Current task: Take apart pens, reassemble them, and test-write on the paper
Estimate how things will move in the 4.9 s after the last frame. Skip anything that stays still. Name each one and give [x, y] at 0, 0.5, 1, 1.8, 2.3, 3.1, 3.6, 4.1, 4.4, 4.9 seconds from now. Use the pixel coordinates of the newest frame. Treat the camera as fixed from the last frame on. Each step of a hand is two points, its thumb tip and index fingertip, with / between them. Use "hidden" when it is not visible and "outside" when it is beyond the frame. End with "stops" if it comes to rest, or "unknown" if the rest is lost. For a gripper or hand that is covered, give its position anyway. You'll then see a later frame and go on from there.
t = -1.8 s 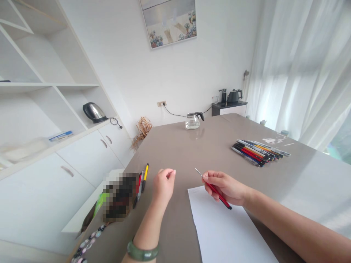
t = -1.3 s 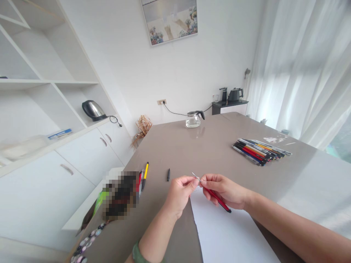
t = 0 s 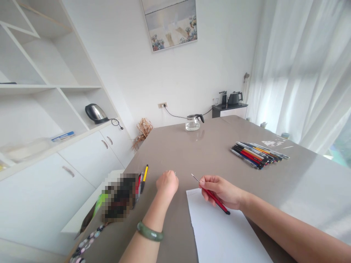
red pen barrel: [215, 199] [215, 198] [210, 197] [203, 196] [188, 188] [167, 184] [170, 185] [187, 184] [197, 171] [192, 189]
thin ink refill: [199, 182] [199, 181] [202, 173] [206, 169] [211, 167] [185, 176] stops
black pen clip cap: [228, 212] [227, 211] [216, 214] [201, 214] [190, 203] [170, 198] [171, 199] [181, 179] [185, 169] [191, 187]
left hand: [176, 177]/[175, 179] [177, 177]/[174, 179] [181, 174]/[181, 178] [208, 186]/[209, 178] [188, 178]/[189, 171] [165, 173]/[169, 168] [169, 174]/[173, 171] [187, 186]/[189, 183] [170, 173]/[180, 173] [190, 187]/[193, 188]
right hand: [203, 185]/[204, 190] [202, 184]/[204, 189] [204, 176]/[204, 182] [208, 170]/[208, 175] [212, 164]/[211, 168] [186, 173]/[189, 175] [185, 171]/[188, 174] [189, 180]/[189, 185] [202, 171]/[202, 173] [200, 175]/[199, 180]

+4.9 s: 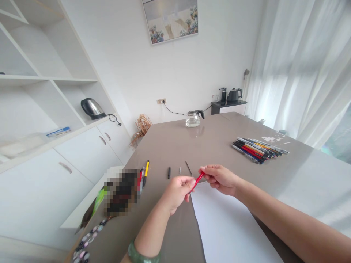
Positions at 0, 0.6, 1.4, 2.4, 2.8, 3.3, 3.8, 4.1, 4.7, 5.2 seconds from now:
red pen barrel: [196, 183] [203, 193] [202, 191] [213, 193] [213, 167] [200, 179] [202, 173] [203, 176] [211, 175] [211, 172]
black pen clip cap: [195, 180] [205, 207] hidden [218, 203] [206, 167] [188, 174] [191, 170] hidden hidden hidden
left hand: [195, 180]/[198, 182] [210, 196]/[202, 200] [208, 199]/[202, 204] [211, 198]/[201, 203] [208, 191]/[202, 190] [193, 175]/[193, 170] [193, 177]/[191, 168] [203, 184]/[204, 186] [211, 188]/[213, 192] [211, 188]/[218, 192]
right hand: [204, 168]/[204, 174] [207, 166]/[204, 163] [198, 166]/[198, 169] [209, 178]/[207, 180] [214, 168]/[211, 166] [207, 181]/[205, 181] [209, 174]/[209, 176] [213, 168]/[208, 168] [205, 180]/[209, 188] [206, 173]/[210, 182]

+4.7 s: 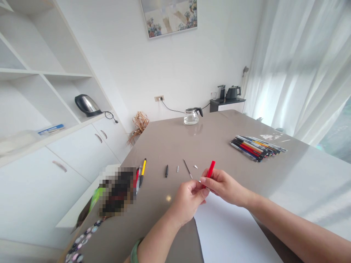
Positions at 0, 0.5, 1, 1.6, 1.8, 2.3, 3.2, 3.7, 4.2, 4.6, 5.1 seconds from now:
red pen barrel: [209, 174] [209, 171] [209, 173] [208, 174] [208, 173] [207, 172] [198, 168] [200, 171] [194, 168] [191, 166] [191, 166]
black pen clip cap: hidden hidden hidden hidden hidden hidden [200, 186] [202, 189] [205, 190] [204, 167] [204, 166]
left hand: [209, 188]/[211, 191] [209, 188]/[216, 191] [208, 186]/[213, 191] [208, 187]/[211, 194] [209, 188]/[213, 196] [209, 186]/[214, 188] [199, 180]/[203, 182] [204, 182]/[205, 188] [196, 178]/[199, 183] [192, 176]/[196, 181] [193, 176]/[198, 181]
right hand: [203, 179]/[206, 187] [204, 172]/[208, 181] [203, 175]/[206, 184] [203, 174]/[207, 186] [203, 174]/[206, 184] [202, 173]/[208, 185] [202, 177]/[202, 184] [205, 180]/[208, 188] [207, 180]/[210, 187] [204, 164]/[208, 168] [202, 160]/[202, 167]

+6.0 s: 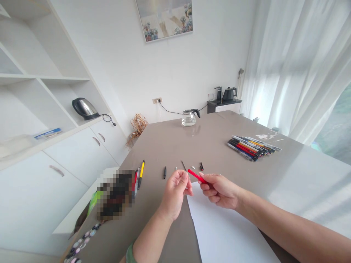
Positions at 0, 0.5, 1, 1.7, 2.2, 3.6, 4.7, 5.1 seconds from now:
red pen barrel: [198, 178] [193, 174] [188, 172] [191, 172] [215, 153] [219, 159] stops
left hand: [188, 175]/[191, 177] [183, 174]/[185, 174] [180, 173]/[181, 174] [182, 173]/[183, 175] [212, 213]/[206, 182] [220, 245]/[219, 206] [199, 223]/[198, 196] [198, 224]/[197, 194]
right hand: [201, 175]/[204, 183] [206, 174]/[202, 174] [210, 164]/[211, 166] [206, 159]/[205, 163] [222, 159]/[220, 160] [222, 170]/[222, 171] [217, 197]/[219, 198] [233, 188]/[237, 189]

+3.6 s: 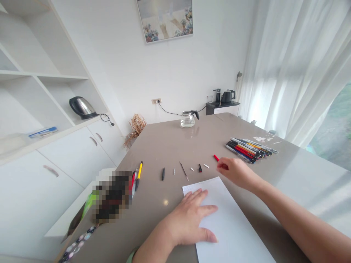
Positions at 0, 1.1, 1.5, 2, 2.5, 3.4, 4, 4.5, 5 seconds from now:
red pen barrel: [218, 161] [220, 162] [220, 162] [219, 161] [210, 157] [181, 172] [190, 178] [194, 180] [195, 180]
white plastic pen plunger: [207, 166] [207, 166] [207, 166] [207, 166] [207, 166] [206, 166] [206, 158] [206, 173] [203, 172]
left hand: [219, 248]/[218, 209] [197, 226]/[196, 198] [197, 227]/[196, 196] [197, 227]/[196, 195] [198, 216]/[194, 184] [182, 180]/[186, 180] [187, 183]/[192, 185] [189, 184]/[194, 182] [192, 186]/[196, 188]
right hand: [221, 172]/[221, 173] [216, 199]/[218, 200] [231, 190]/[235, 191] [224, 166]/[229, 168] [220, 164]/[220, 165] [211, 165]/[211, 166] [210, 161]/[209, 163] [209, 174]/[207, 176] [206, 171]/[206, 172]

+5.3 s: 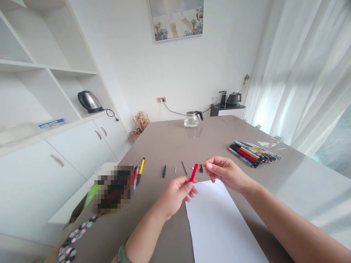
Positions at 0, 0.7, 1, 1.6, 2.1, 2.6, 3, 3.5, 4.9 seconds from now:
red pen barrel: [193, 175] [178, 167] [175, 167] [175, 167] [188, 174] [197, 181] [197, 181] [197, 181] [176, 169]
short white plastic pen part: [192, 168] [192, 168] [192, 168] [196, 163] [201, 157] [204, 169] [203, 170] hidden hidden
left hand: [192, 182]/[197, 183] [182, 174]/[186, 174] [180, 173]/[183, 173] [179, 173]/[184, 173] [190, 182]/[194, 183] [196, 188]/[199, 189] [196, 188]/[199, 189] [196, 188]/[199, 190] [180, 174]/[182, 170]
right hand: [210, 166]/[207, 169] [207, 164]/[207, 168] [197, 164]/[196, 166] [192, 168]/[193, 172] [205, 156]/[200, 154] [208, 168]/[203, 165] [207, 169]/[201, 169] [207, 170]/[201, 172] [206, 169]/[203, 167]

